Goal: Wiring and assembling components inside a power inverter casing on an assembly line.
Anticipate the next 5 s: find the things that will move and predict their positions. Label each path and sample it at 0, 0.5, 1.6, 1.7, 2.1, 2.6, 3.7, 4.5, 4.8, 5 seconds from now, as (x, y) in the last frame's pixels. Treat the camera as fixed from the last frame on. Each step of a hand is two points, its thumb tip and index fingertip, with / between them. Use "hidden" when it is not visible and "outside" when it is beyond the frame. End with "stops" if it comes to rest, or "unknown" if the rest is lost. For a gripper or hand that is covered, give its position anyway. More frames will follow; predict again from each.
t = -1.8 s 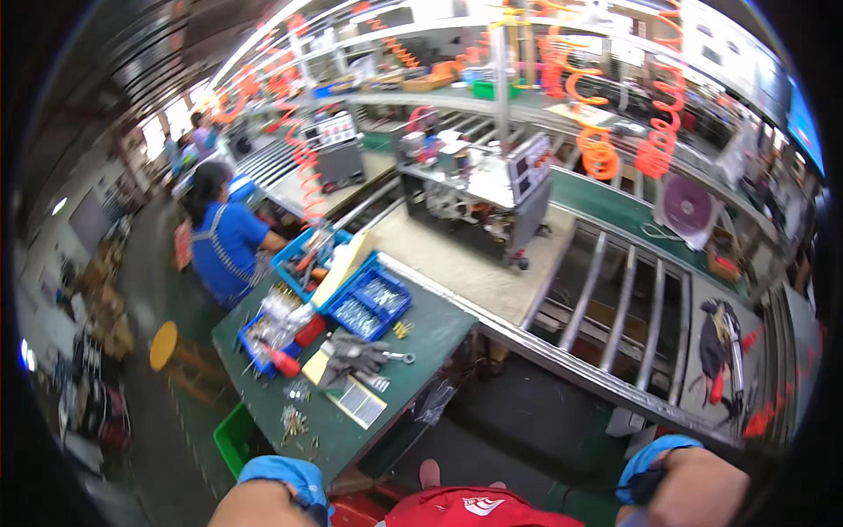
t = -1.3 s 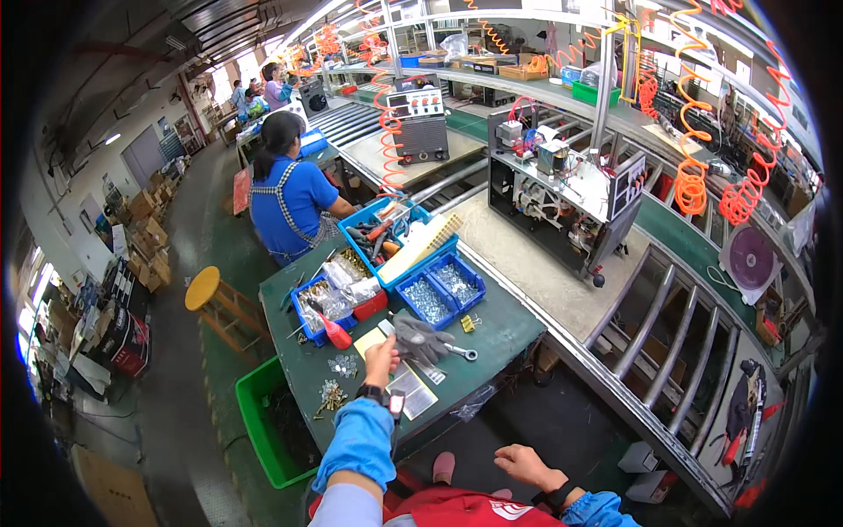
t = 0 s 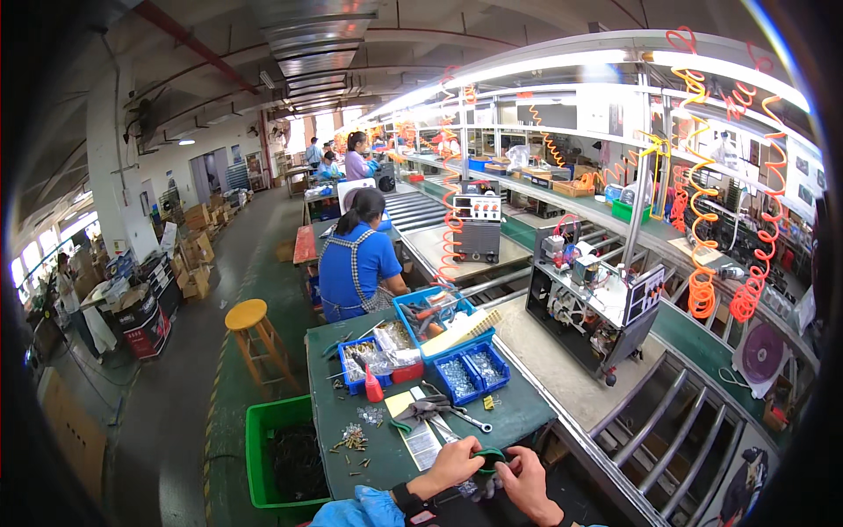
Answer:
left hand: (483, 458)/(477, 451) (499, 468)/(499, 462) (506, 496)/(506, 490) (505, 496)/(506, 488) (509, 501)/(509, 494) (497, 445)/(487, 436) (531, 430)/(529, 425) (544, 503)/(553, 495) (554, 516)/(550, 515) (565, 524)/(562, 523)
right hand: (501, 467)/(504, 458) (523, 466)/(525, 468) (480, 436)/(447, 453) (480, 429)/(445, 452) (499, 432)/(477, 436) (523, 428)/(498, 437) (561, 442)/(520, 443) (526, 502)/(525, 489) (525, 487)/(547, 467) (534, 477)/(545, 469)

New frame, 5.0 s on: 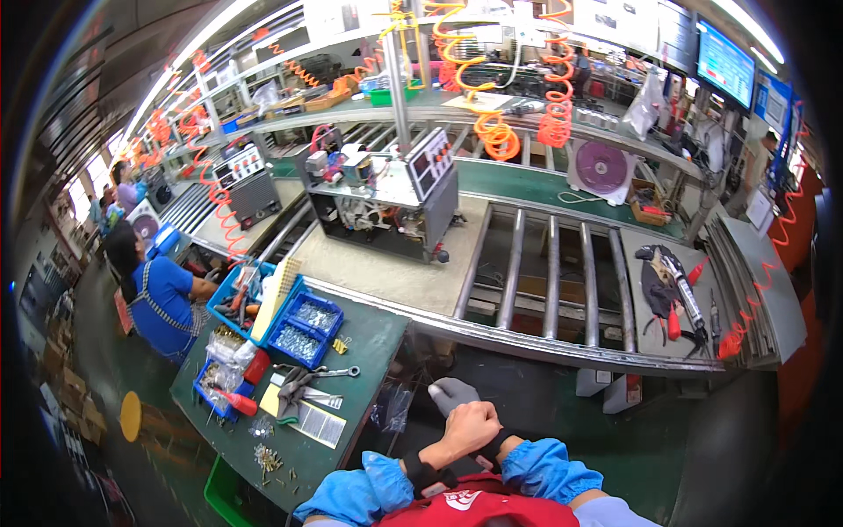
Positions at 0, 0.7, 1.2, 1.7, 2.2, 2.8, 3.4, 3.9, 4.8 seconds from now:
grey work glove with green cuff: (292, 387) (296, 391) (303, 375) (424, 377) (432, 355) (449, 357) (468, 363) (472, 369) hidden
left hand: (494, 419)/(492, 418) (281, 427)/(272, 414) (303, 387)/(301, 374) (414, 409)/(413, 403) (436, 352)/(442, 336) (468, 347)/(471, 336) (504, 343)/(507, 351) (500, 361)/(498, 358) (509, 364)/(499, 351)
right hand: (428, 393)/(434, 378) (435, 397)/(434, 401) (370, 398)/(381, 384) (427, 390)/(433, 388) (441, 397)/(445, 396) (458, 401)/(459, 394) (468, 413)/(469, 405) (487, 408)/(489, 403) (487, 408)/(481, 402)

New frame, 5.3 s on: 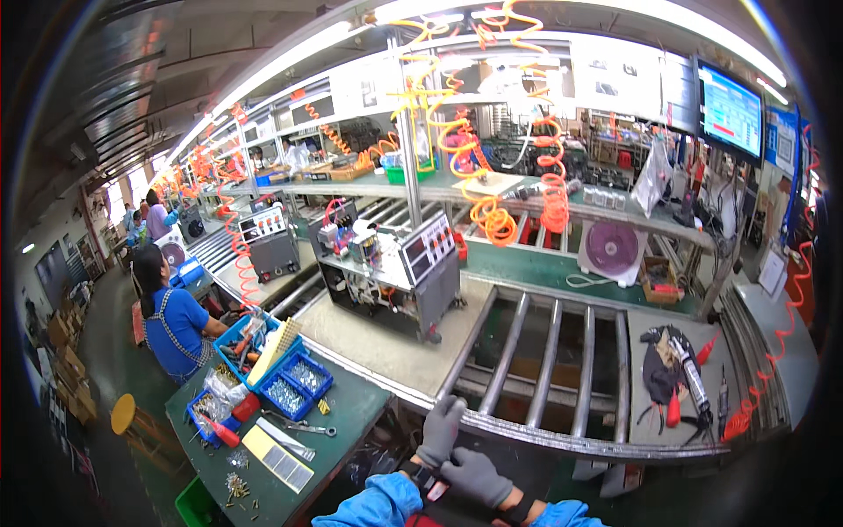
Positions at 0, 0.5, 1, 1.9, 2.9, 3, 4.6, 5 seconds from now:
grey inverter casing with wiring: (389, 273) (386, 272) (393, 271) (533, 304) (560, 314) stops
beige pallet board: (389, 335) (386, 331) (381, 324) (499, 341) (541, 307) stops
left hand: (460, 402)/(460, 400) (413, 275)/(404, 273) (410, 278)/(406, 272) (466, 251)/(459, 245) (508, 241)/(503, 242) (507, 241)/(502, 242) (480, 267)/(487, 246) (479, 270)/(484, 251)
right hand: (438, 466)/(449, 464) (507, 395)/(509, 392) (563, 414)/(558, 418) (605, 374)/(605, 375) (535, 247)/(536, 245) (532, 246)/(532, 244) (515, 251)/(513, 248) (515, 252)/(513, 249)

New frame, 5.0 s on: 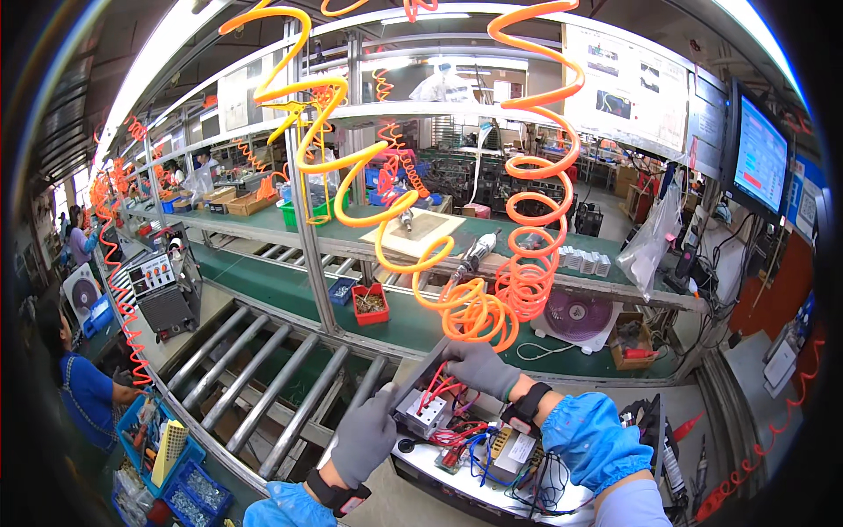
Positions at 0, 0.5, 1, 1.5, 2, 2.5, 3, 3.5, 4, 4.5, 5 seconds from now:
left hand: (386, 416)/(393, 386) (377, 464)/(378, 433) (411, 451)/(419, 422) (411, 445)/(427, 419) (409, 447)/(434, 421) (407, 445)/(426, 422) (411, 443)/(422, 419) (264, 501)/(266, 499) (217, 492)/(216, 493) (196, 474)/(195, 474) (323, 453)/(331, 445)
right hand: (446, 369)/(444, 361) (435, 391)/(426, 384) (443, 407)/(438, 402) (434, 391)/(427, 383) (441, 368)/(453, 366) (436, 383)/(429, 375) (429, 378)/(427, 367) (461, 376)/(461, 365) (484, 381)/(484, 372) (404, 464)/(404, 452) (337, 479)/(353, 457)

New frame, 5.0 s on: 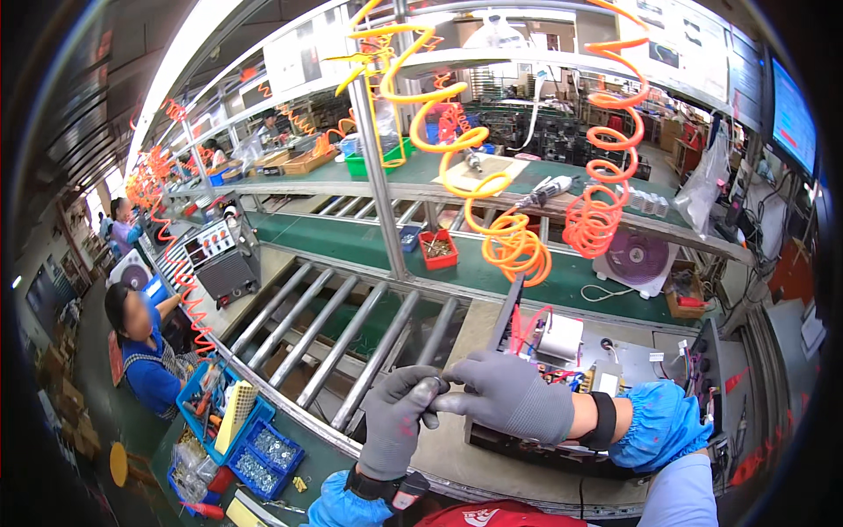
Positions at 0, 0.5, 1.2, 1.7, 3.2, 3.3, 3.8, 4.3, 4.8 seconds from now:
left hand: (427, 380)/(433, 372) (480, 374)/(479, 363) (448, 375)/(449, 367) (460, 377)/(458, 370) (477, 374)/(476, 370) (467, 381)/(467, 375) (268, 453)/(267, 450) (266, 475)/(259, 472) (252, 476)/(252, 474)
right hand: (443, 406)/(456, 382) (499, 383)/(497, 373) (540, 311)/(540, 307) (525, 319)/(522, 314) (524, 317)/(524, 323) (524, 316)/(524, 321) (530, 314)/(525, 317) (535, 309)/(531, 308) (533, 313)/(526, 313)

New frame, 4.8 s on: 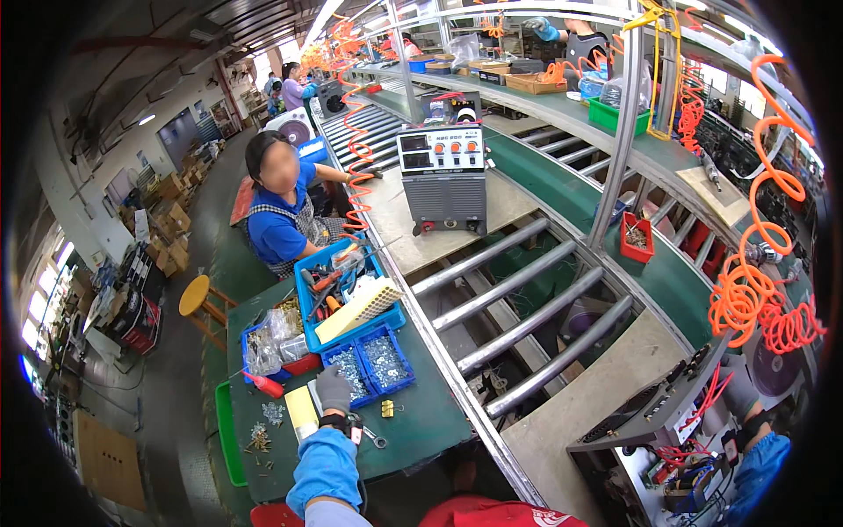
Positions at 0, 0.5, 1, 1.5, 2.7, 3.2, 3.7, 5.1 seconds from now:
left hand: (340, 375)/(340, 371) (365, 361)/(369, 363) (630, 374)/(632, 370) (715, 380)/(717, 365) (665, 381)/(666, 371) (667, 381)/(668, 372) (639, 380)/(641, 368) (355, 407)/(359, 407)
right hand: (710, 373)/(704, 368) (705, 369)/(700, 367) (700, 378)/(697, 367) (738, 385)/(723, 371) (702, 372)/(701, 362) (700, 373)/(700, 365) (705, 368)/(700, 367) (711, 357)/(705, 349)

